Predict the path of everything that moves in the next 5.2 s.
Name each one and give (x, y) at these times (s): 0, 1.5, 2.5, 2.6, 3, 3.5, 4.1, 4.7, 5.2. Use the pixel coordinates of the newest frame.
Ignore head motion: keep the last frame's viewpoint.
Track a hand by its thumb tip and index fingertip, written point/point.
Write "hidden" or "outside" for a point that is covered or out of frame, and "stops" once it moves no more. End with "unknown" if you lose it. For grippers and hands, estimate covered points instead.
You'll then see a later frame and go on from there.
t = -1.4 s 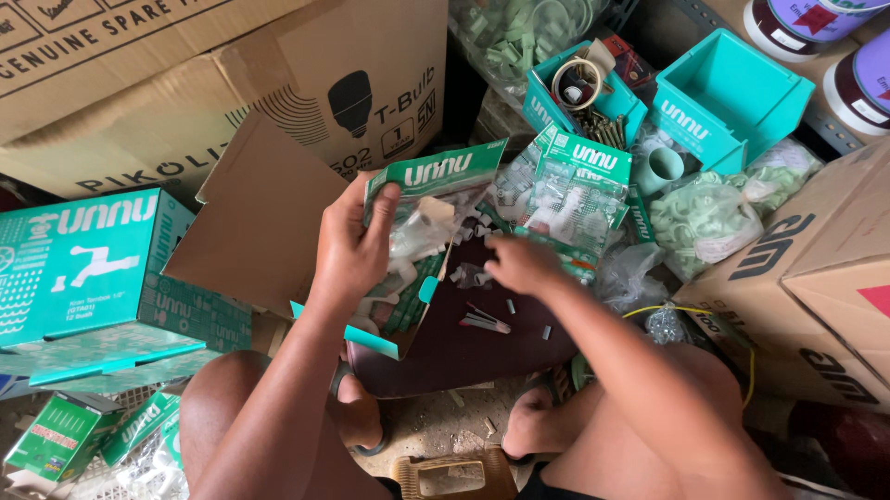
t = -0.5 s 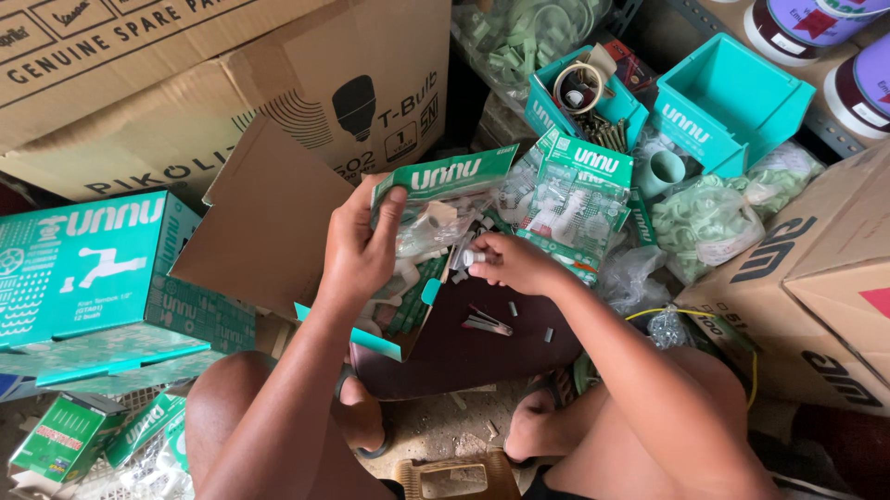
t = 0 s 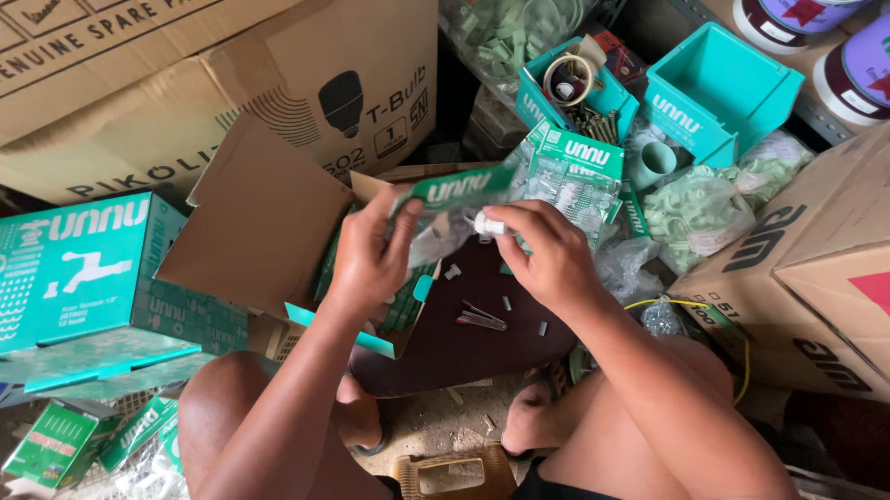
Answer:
green and clear Unnu faucet packet: (442, 215) (497, 230) (440, 226) (443, 226) (482, 230) (483, 211) (472, 217) (472, 214) (483, 220)
left hand: (414, 204)/(422, 204) (449, 210)/(459, 219) (391, 180)/(407, 185) (402, 178)/(421, 189) (447, 242)/(445, 199) (434, 207)/(450, 223) (421, 200)/(437, 217) (428, 203)/(445, 219) (442, 214)/(457, 226)
right hand: (498, 228)/(486, 204) (452, 281)/(452, 254) (492, 278)/(505, 180) (490, 248)/(490, 223) (532, 208)/(527, 206) (539, 205)/(532, 198) (548, 200)/(545, 196) (544, 205)/(555, 170) (520, 220)/(516, 209)

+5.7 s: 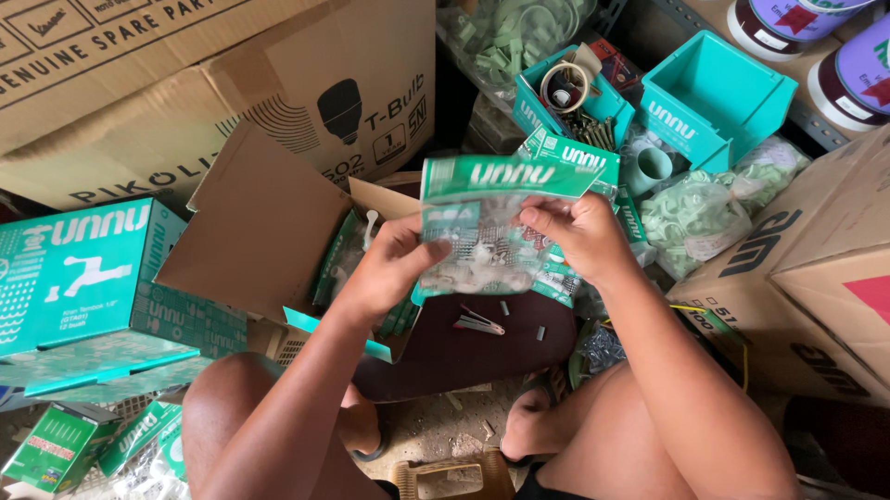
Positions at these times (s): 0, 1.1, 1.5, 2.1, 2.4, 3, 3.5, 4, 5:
green and clear Unnu faucet packet: (489, 225) (548, 144) (579, 185) (576, 182) (569, 181) (577, 180) stops
white plastic faucet: hidden hidden (355, 311) (355, 311) (355, 311) hidden hidden (393, 318) (409, 264)
left hand: (462, 237)/(471, 237) (446, 200)/(447, 186) unknown
right hand: (526, 221)/(524, 212) (577, 194)/(582, 187) (589, 218)/(608, 234) (593, 207)/(621, 218) (557, 217)/(574, 208) (489, 255)/(488, 247) (487, 254)/(480, 250) (485, 265)/(481, 260) (483, 239)/(471, 215)

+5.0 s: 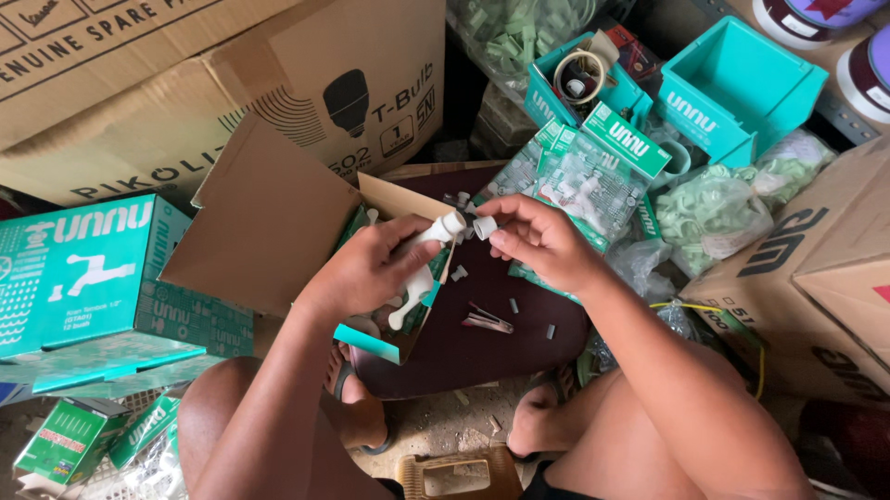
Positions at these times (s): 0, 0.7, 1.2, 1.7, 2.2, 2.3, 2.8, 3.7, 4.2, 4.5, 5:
white plastic faucet: (420, 267) (399, 245) (428, 240) (431, 241) (437, 239) (441, 241) (430, 240) (431, 241) (439, 244) (437, 243) (434, 260)
white threaded ring nut: (484, 226) (485, 229) (476, 241) (474, 251) (478, 254) (481, 256) (472, 256) (469, 261) (474, 265) (473, 265) (468, 296)
left hand: (431, 244)/(438, 240) (401, 211)/(403, 206) (434, 219)/(439, 204) (442, 221)/(449, 204) (449, 234)/(454, 204) (452, 238)/(457, 207) (435, 225)/(448, 198) (430, 232)/(447, 202) (438, 244)/(456, 211) (436, 241)/(453, 210) (429, 250)/(459, 225)
right hand: (495, 236)/(484, 212) (498, 236)/(482, 220) (487, 252)/(475, 227) (481, 259)/(472, 237) (482, 246)/(479, 258) (484, 240)/(485, 266) (484, 281)/(477, 227) (479, 285)/(475, 238) (476, 271)/(486, 266) (480, 256)/(489, 276) (465, 301)/(464, 277)

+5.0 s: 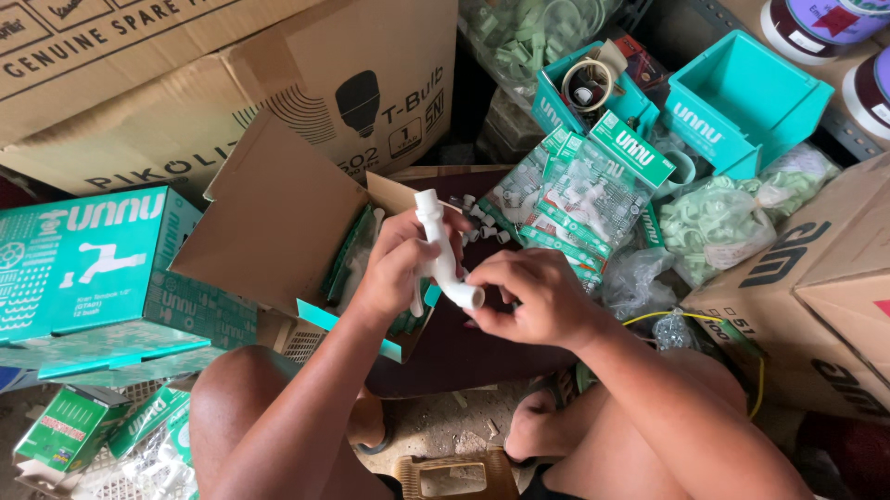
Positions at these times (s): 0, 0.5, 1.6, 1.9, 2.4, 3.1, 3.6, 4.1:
white plastic faucet: (441, 260) (448, 255) (468, 253) (516, 292) (507, 303) stops
white threaded ring nut: (473, 297) (480, 286) (508, 254) (548, 282) hidden hidden hidden hidden
green and clear Unnu faucet packet: hidden hidden hidden hidden hidden (364, 250) (346, 209) (421, 204)
left hand: (435, 251)/(466, 227) (444, 247)/(466, 232) (465, 235)/(465, 218) (410, 215)/(412, 207) (337, 252)/(337, 263) (333, 247)/(338, 256) (314, 214)/(307, 224) (397, 201)/(408, 194)
right hand: (470, 302)/(469, 278) (470, 300)/(483, 276) (505, 266)/(502, 248) (548, 293)/(543, 283) (529, 302)/(528, 296) (508, 279)/(506, 260) (496, 260)/(494, 239) (451, 293)/(458, 228)

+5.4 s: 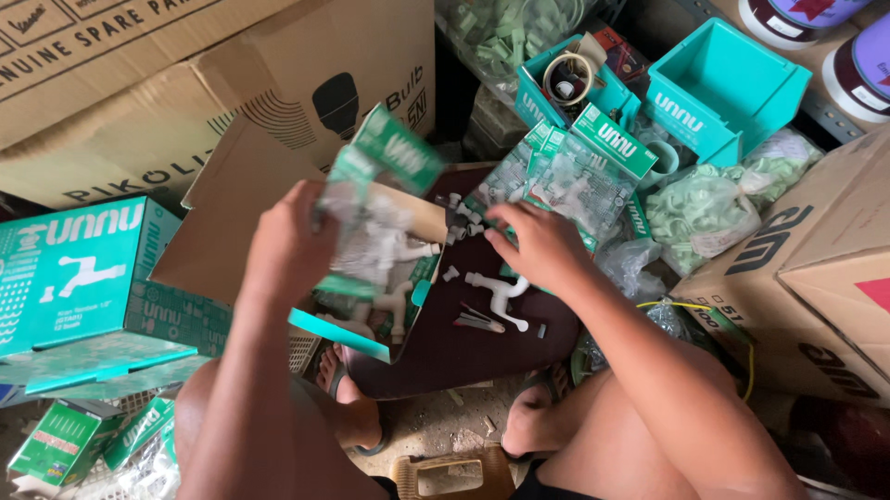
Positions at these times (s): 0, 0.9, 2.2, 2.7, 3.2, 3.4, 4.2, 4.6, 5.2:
green and clear Unnu faucet packet: (375, 206) (369, 263) (338, 254) stops
open teal cardboard box with brown lid: (317, 254) (317, 254) (297, 265) (294, 245) stops
small clear zip bag: hidden hidden (473, 199) (447, 224) (436, 232) (427, 227) (421, 239) (398, 225) (440, 228)
small white hose connector: (451, 274) (451, 274) (451, 274) (451, 274) (451, 274) (451, 274) (452, 271) (427, 286) (483, 229)
left hand: (334, 217)/(330, 201) (355, 249)/(332, 230) (399, 323)/(396, 334) (460, 249)/(438, 253) (431, 217)/(435, 226) (419, 211)/(432, 212) (429, 224)/(425, 226) (405, 214)/(389, 196) (429, 221)/(416, 201)
right hand: (492, 235)/(490, 218) (459, 250)/(458, 238) (484, 202)/(484, 192) (463, 233)/(466, 227) (447, 241)/(450, 234) (455, 227)/(450, 230) (451, 274)/(452, 273) (432, 294)/(424, 282) (452, 239)/(450, 237)

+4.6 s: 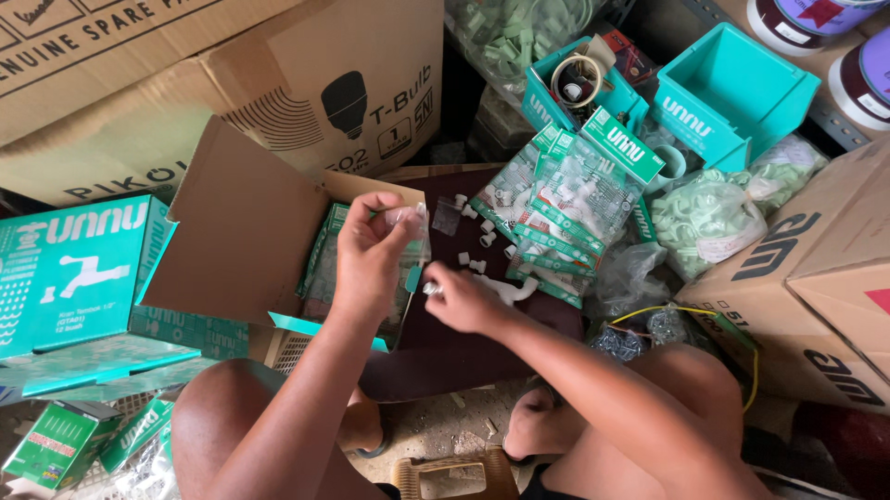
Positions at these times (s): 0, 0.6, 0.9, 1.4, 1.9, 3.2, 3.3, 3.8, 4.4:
green and clear Unnu faucet packet: (594, 181) (594, 181) (594, 181) (594, 181) (594, 181) (640, 185) stops
small clear zip bag: (407, 228) (449, 231) (463, 223) (460, 251) (387, 197) (400, 205) (395, 201) (395, 206) (467, 240)
small white hose connector: (432, 289) (493, 233) (524, 218) (521, 231) (586, 167) (529, 213) (529, 199) (531, 187) (518, 199)
stack of green Unnu faucet packets: (548, 232) (548, 232) (548, 232) (548, 232) (548, 232) (560, 200) (558, 196) (557, 215) (557, 215)
left hand: (415, 217)/(398, 198) (438, 224)/(426, 204) (441, 219)/(430, 197) (484, 256)/(472, 233) (394, 186)/(408, 188) (403, 188)/(422, 208) (400, 187)/(416, 209) (401, 197)/(394, 204) (463, 234)/(469, 247)
right hand: (437, 297)/(429, 285) (461, 243)/(458, 241) (490, 220)/(491, 226) (483, 235)/(490, 240) (556, 167)/(555, 168) (524, 220)/(533, 216) (514, 225)/(527, 212) (525, 194)/(525, 170) (522, 214)/(524, 186)

